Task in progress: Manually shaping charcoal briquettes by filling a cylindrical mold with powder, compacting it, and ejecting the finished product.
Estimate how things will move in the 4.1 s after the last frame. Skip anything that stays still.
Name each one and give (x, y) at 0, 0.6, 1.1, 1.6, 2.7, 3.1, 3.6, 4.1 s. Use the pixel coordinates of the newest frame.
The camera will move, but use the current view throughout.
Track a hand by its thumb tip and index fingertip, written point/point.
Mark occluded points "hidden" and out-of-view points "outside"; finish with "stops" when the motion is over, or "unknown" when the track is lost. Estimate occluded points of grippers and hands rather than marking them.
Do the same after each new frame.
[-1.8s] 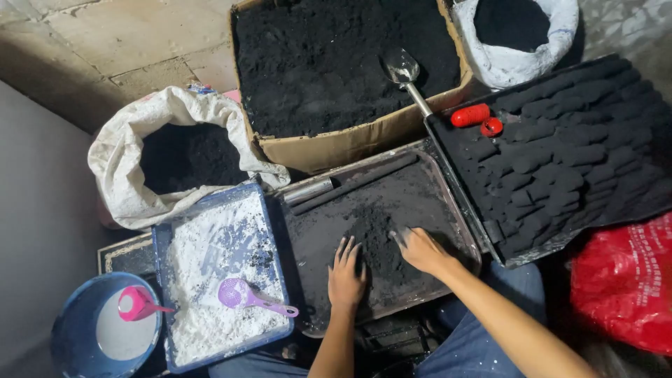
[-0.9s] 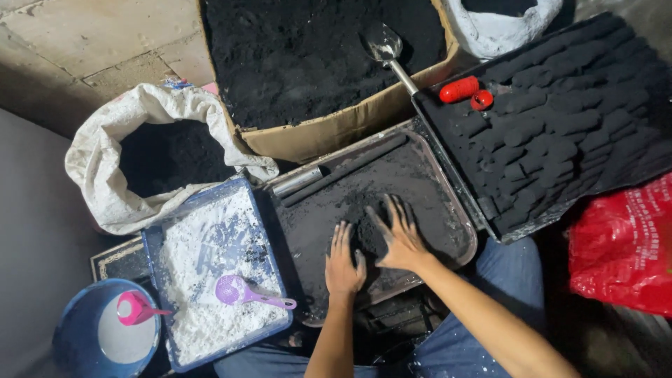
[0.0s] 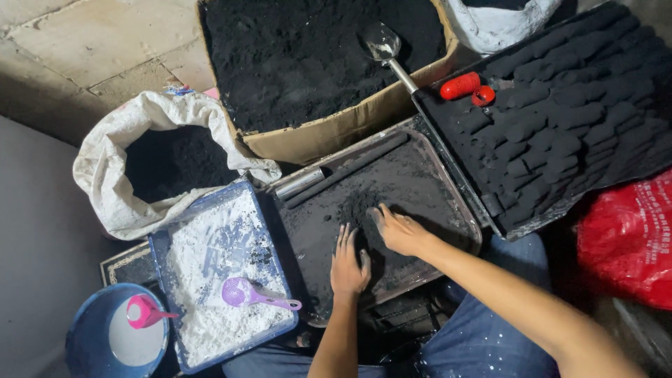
left hand: (362, 253)/(355, 230) (363, 252)/(354, 231) (353, 250)/(332, 228) (358, 252)/(330, 228) (361, 248)/(353, 225) stops
right hand: (386, 230)/(377, 210) (381, 227)/(376, 212) (359, 228)/(358, 207) (355, 243)/(350, 228) (375, 230)/(375, 211) (380, 225)/(386, 219) (392, 229)/(395, 218) (400, 227)/(404, 223)

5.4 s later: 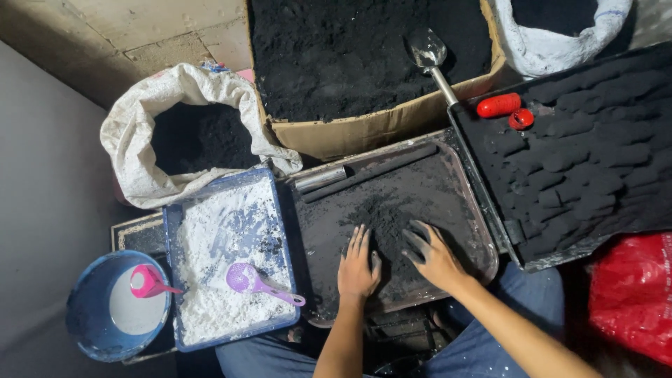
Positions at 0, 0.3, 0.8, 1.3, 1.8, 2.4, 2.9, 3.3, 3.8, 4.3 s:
pile of black charcoal mixture: (388, 233) (389, 233) (386, 231) (385, 231) (385, 229) (385, 229) (375, 225) (381, 227) stops
right hand: (403, 254)/(405, 236) (410, 247)/(412, 241) (393, 251)/(396, 241) (408, 233)/(409, 229) (399, 231)/(400, 228) (386, 282)/(403, 220) (386, 248)/(379, 228) (400, 238)/(401, 214) (404, 237)/(411, 216) (399, 233)/(404, 222)

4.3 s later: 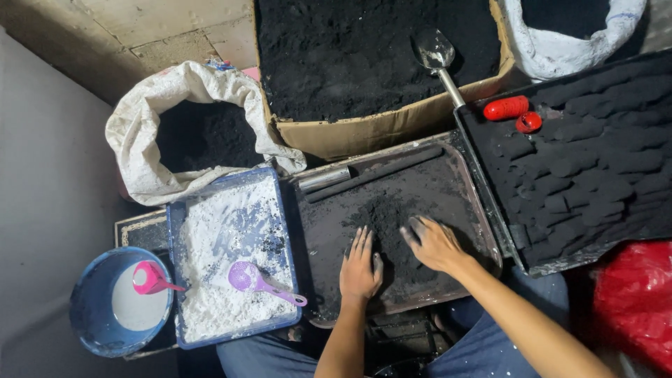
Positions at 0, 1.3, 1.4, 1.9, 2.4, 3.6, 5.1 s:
left hand: (375, 256)/(372, 232) (390, 258)/(390, 249) (424, 267)/(425, 256) (435, 259)/(434, 256) (404, 252)/(405, 251) (378, 239)/(364, 216) (368, 251)/(363, 238)
right hand: (403, 235)/(407, 224) (474, 217)/(417, 207) (470, 220)/(410, 211) (427, 227)/(414, 212) (418, 231)/(417, 232) (382, 244)/(376, 223) (405, 234)/(405, 219)

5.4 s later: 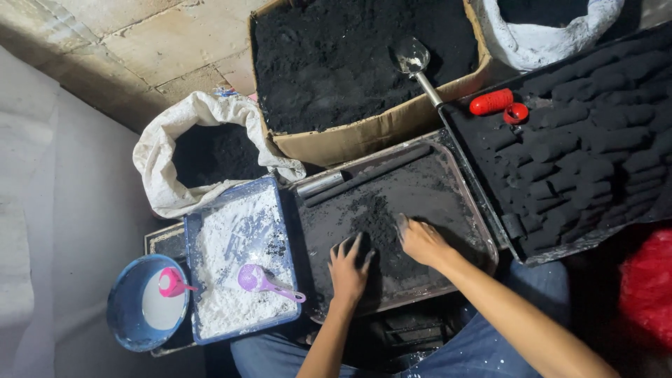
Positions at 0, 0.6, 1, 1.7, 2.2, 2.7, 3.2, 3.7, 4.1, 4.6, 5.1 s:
left hand: (373, 254)/(362, 234) (368, 245)/(363, 238) (368, 244)/(367, 237) (363, 240)/(362, 240) (365, 238)/(367, 233) (365, 211)/(363, 210) (355, 257)/(357, 242) (354, 259)/(347, 239) (395, 247)/(374, 218) (376, 209)/(369, 191) (369, 209)/(371, 198)
right hand: (402, 236)/(403, 224) (410, 235)/(413, 231) (410, 236)/(412, 228) (409, 233)/(412, 229) (403, 232)/(408, 231) (403, 233)/(408, 233) (402, 229)/(402, 225) (406, 242)/(410, 228) (408, 238)/(408, 232) (387, 278)/(406, 217) (381, 259)/(378, 218)

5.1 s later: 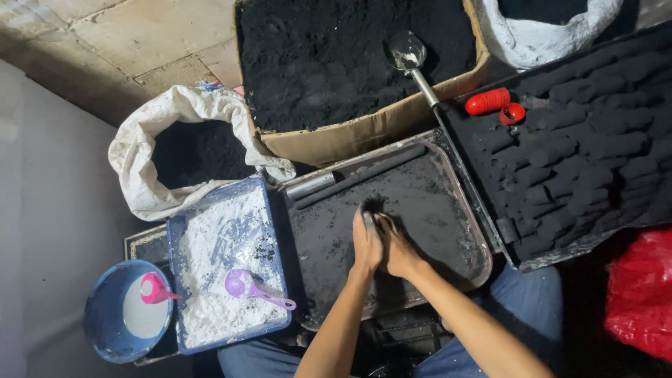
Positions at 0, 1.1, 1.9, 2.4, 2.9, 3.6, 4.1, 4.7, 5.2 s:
pile of black charcoal mixture: (378, 231) (366, 247) (372, 240) (367, 249) (367, 244) (371, 247) (371, 243) stops
left hand: (363, 215)/(365, 203) (332, 266)/(313, 253) (371, 253)/(358, 230) (382, 306)/(330, 259) (378, 284)/(336, 239) (351, 280)/(348, 274) (351, 264)/(350, 257) (355, 262)/(349, 261) (349, 263)/(344, 261)
right hand: (375, 263)/(372, 221) (376, 280)/(370, 218) (372, 231)/(367, 207) (377, 248)/(374, 223) (380, 244)/(377, 221) (382, 242)/(380, 224) (378, 246)/(380, 228) (368, 268)/(353, 238) (362, 269)/(355, 237)

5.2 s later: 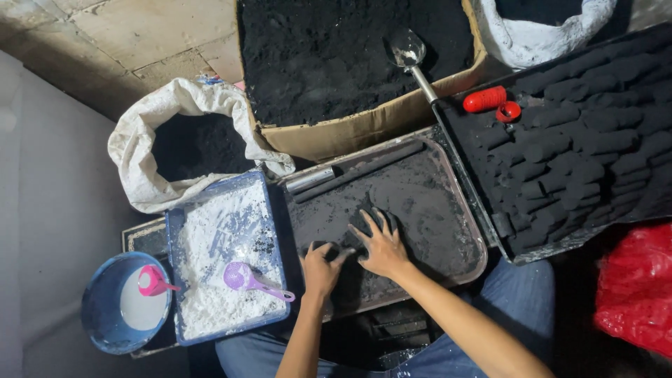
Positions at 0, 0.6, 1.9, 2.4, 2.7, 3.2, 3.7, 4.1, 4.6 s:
pile of black charcoal mixture: (365, 234) (363, 237) (365, 234) (377, 229) (366, 229) (361, 232) (364, 230) (369, 227) (379, 228)
left hand: (347, 255)/(342, 253) (331, 257)/(331, 254) (342, 227)/(335, 219) (368, 224)/(362, 211) (349, 225)/(342, 212) (330, 242)/(330, 234) (332, 244)/(334, 236) (361, 231)/(348, 210) (359, 236)/(364, 228)
right hand: (359, 261)/(352, 230) (362, 231)/(372, 229) (368, 248)/(368, 220) (377, 238)/(382, 213) (364, 233)/(363, 213) (375, 227)/(378, 213) (383, 229)/(383, 212) (385, 230)/(382, 207) (395, 227)/(395, 205)

